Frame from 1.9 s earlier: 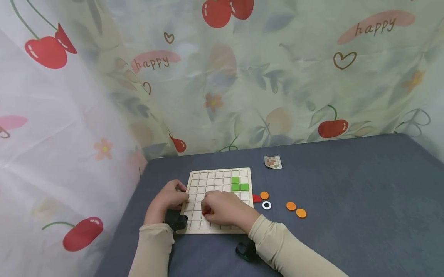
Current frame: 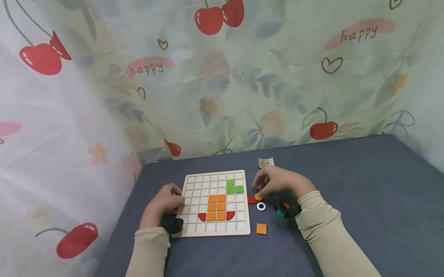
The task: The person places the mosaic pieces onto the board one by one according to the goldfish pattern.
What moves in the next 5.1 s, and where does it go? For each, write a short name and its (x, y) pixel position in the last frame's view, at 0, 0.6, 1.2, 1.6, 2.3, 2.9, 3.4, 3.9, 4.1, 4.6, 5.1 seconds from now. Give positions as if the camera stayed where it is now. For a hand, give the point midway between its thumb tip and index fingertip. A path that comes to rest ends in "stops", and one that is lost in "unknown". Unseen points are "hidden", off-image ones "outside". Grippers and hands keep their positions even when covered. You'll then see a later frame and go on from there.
black and white eye disc: (261, 206) (261, 206) (261, 206) (261, 206) (261, 205) (239, 199) (208, 203) (202, 208) stops
right hand: (254, 190) (257, 193) (261, 201) (260, 205) (261, 203) (240, 199) (209, 203) (203, 205) stops

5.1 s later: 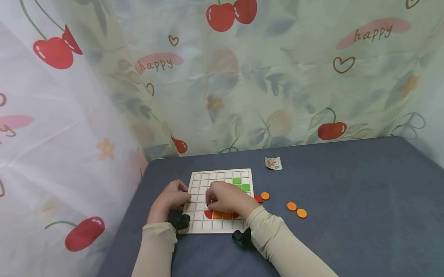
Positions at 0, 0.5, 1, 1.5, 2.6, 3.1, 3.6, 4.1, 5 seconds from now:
orange square tile: (268, 228) (268, 228) (268, 228) (268, 227) (257, 223) (217, 197) (210, 195) stops
right hand: (209, 204) (211, 204) (236, 210) (263, 226) (254, 220) (217, 195) (208, 193) (209, 194) (250, 195)

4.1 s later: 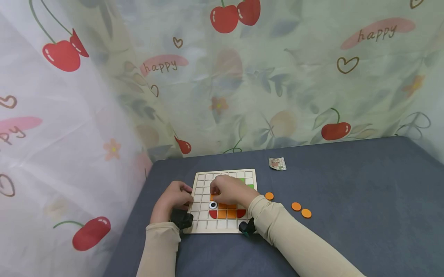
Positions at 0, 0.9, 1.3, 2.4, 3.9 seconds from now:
red quarter-circle tile: hidden hidden (261, 198) (244, 191) (212, 189)
right hand: (213, 195) (254, 196) (259, 198) (241, 191) (212, 189)

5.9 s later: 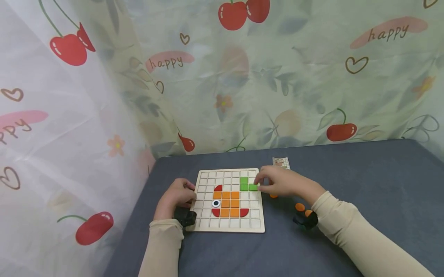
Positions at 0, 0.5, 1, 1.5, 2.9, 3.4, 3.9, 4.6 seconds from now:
orange disc: (300, 207) (300, 207) (300, 208) (276, 203) (206, 213) stops
right hand: (255, 187) (290, 205) (291, 208) (272, 203) (207, 211) (208, 209) (237, 196) (268, 192)

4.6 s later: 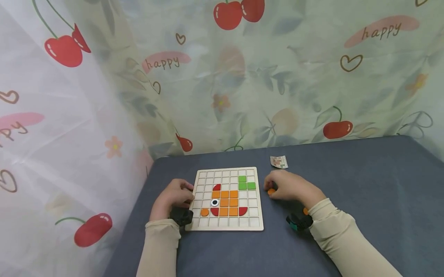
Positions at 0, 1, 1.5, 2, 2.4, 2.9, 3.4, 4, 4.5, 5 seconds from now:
orange disc: (271, 192) (211, 199) (198, 203) stops
orange disc: (307, 212) (307, 212) (307, 212) (307, 212) (307, 212) hidden hidden (308, 212) (280, 201) (217, 187)
right hand: (266, 191) (210, 198) (199, 202) (198, 202) (198, 201) (231, 196) (286, 204) (299, 212) (275, 201) (216, 188)

